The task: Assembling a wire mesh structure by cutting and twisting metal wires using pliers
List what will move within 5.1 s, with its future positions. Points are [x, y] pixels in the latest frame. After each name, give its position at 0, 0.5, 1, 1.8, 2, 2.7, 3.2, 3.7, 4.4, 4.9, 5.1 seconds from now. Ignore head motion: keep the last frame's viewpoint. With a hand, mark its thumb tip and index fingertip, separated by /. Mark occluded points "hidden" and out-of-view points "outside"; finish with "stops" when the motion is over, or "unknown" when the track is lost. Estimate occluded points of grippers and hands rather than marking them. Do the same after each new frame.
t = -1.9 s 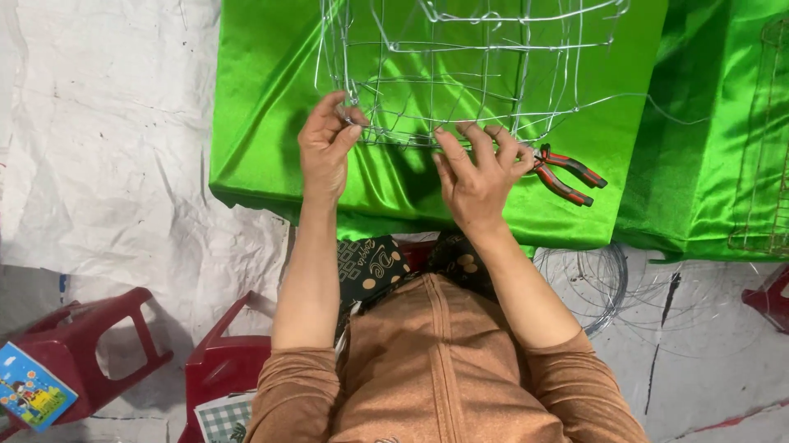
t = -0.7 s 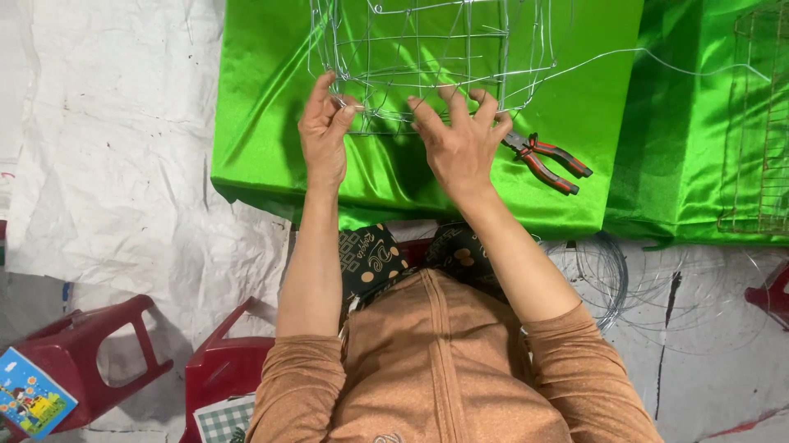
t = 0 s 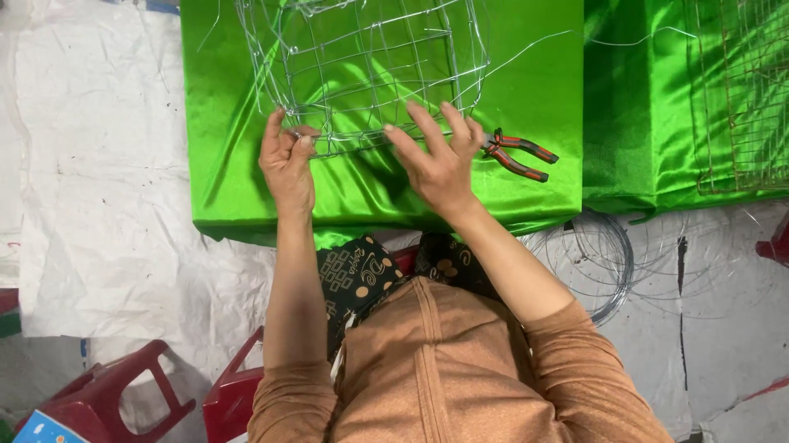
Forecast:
silver wire mesh basket: [364, 64] [344, 65] [348, 65] [353, 73] [352, 77] [357, 81] [361, 79] [375, 75] [369, 76] [359, 79] [362, 78]
left hand: [305, 136]/[277, 107] [270, 134]/[241, 105] [446, 148]/[442, 119] [390, 161]/[399, 156] [379, 143]/[382, 141] [378, 133]/[378, 136] [390, 180]/[391, 173] [308, 179]/[287, 161] [268, 122]/[256, 107] stops
right hand: [398, 138]/[394, 123] [439, 138]/[446, 100] [450, 119]/[460, 123] [454, 122]/[462, 125] [453, 122]/[461, 123] [464, 153]/[474, 161] [463, 139]/[466, 137] [456, 171]/[450, 163] [451, 147]/[436, 146] [445, 152]/[432, 148] [446, 153]/[434, 148]

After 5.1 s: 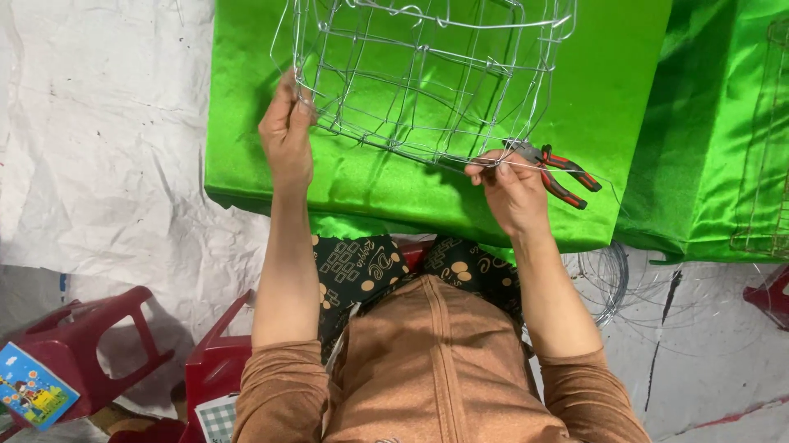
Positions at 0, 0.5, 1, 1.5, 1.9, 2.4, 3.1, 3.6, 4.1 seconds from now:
silver wire mesh basket: [425, 68] [415, 62] [418, 49] [425, 62] [425, 70] [439, 76] [449, 71] [440, 71] [439, 74]
left hand: [305, 100]/[296, 71] [324, 149]/[301, 127] [422, 164]/[427, 152] [428, 173]/[436, 156] [439, 177]/[433, 140] [423, 165]/[432, 161] [444, 146]/[441, 137] [455, 151]/[439, 137] [458, 156]/[442, 139]
right hand: [498, 167]/[485, 158] [496, 160]/[478, 163] [486, 162]/[465, 162] [475, 163]/[465, 155] [474, 162]/[463, 155] [486, 182]/[493, 167] [482, 149]/[486, 146] [480, 154]/[489, 151] [485, 155]/[490, 148]

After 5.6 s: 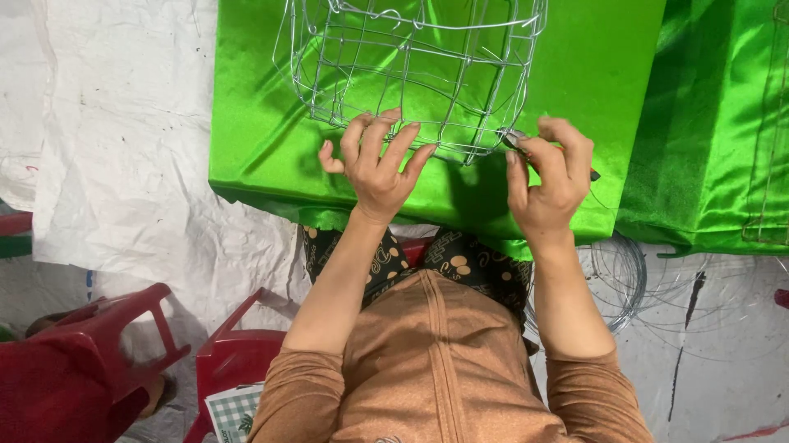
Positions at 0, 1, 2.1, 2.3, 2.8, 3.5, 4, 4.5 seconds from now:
silver wire mesh basket: [413, 64] [390, 49] [410, 48] [410, 43] [433, 27] [438, 31] [448, 24] outside
left hand: [436, 146]/[417, 128] [439, 143]/[439, 127] [346, 108]/[345, 91] [350, 107]/[352, 92] [375, 117]/[379, 116] [327, 138]/[312, 116] [332, 119]/[334, 103] [314, 58]/[327, 46]
right hand: [508, 147]/[516, 140] [481, 114]/[485, 118] [493, 129]/[481, 122] [513, 117]/[496, 111] [531, 123]/[523, 120] [529, 137]/[517, 136] [538, 132]/[521, 135] [564, 73]/[588, 49]

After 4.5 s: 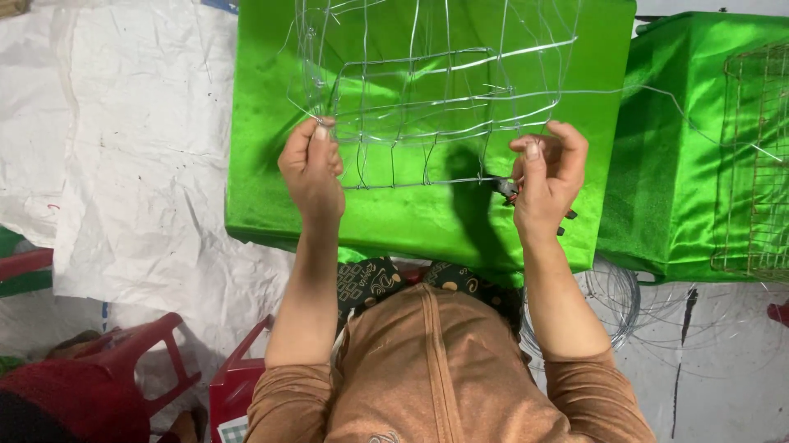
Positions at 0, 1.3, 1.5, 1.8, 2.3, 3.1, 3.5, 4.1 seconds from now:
silver wire mesh basket: [434, 76] [437, 95] [430, 99] [428, 108] [430, 104] [421, 99] [423, 98] [436, 122]
left hand: [323, 134]/[334, 124] [366, 187]/[374, 185] [371, 190]/[370, 181] [352, 189]/[330, 173] [384, 148]/[376, 125] [359, 148]/[358, 169] [429, 198]/[404, 171] [525, 128]/[543, 91]
right hand: [533, 143]/[551, 125] [424, 203]/[424, 205] [427, 208]/[425, 205] [504, 197]/[509, 187] [610, 96]/[637, 12] [552, 128]/[521, 153] [543, 128]/[533, 173] [527, 144]/[518, 178]

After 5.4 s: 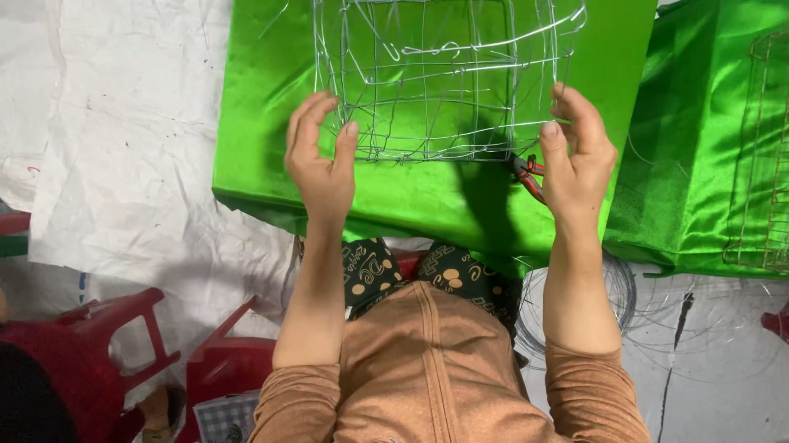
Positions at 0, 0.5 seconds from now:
silver wire mesh basket: [444, 68] [418, 64]
right hand: [554, 118]/[559, 87] [438, 157]/[440, 141]

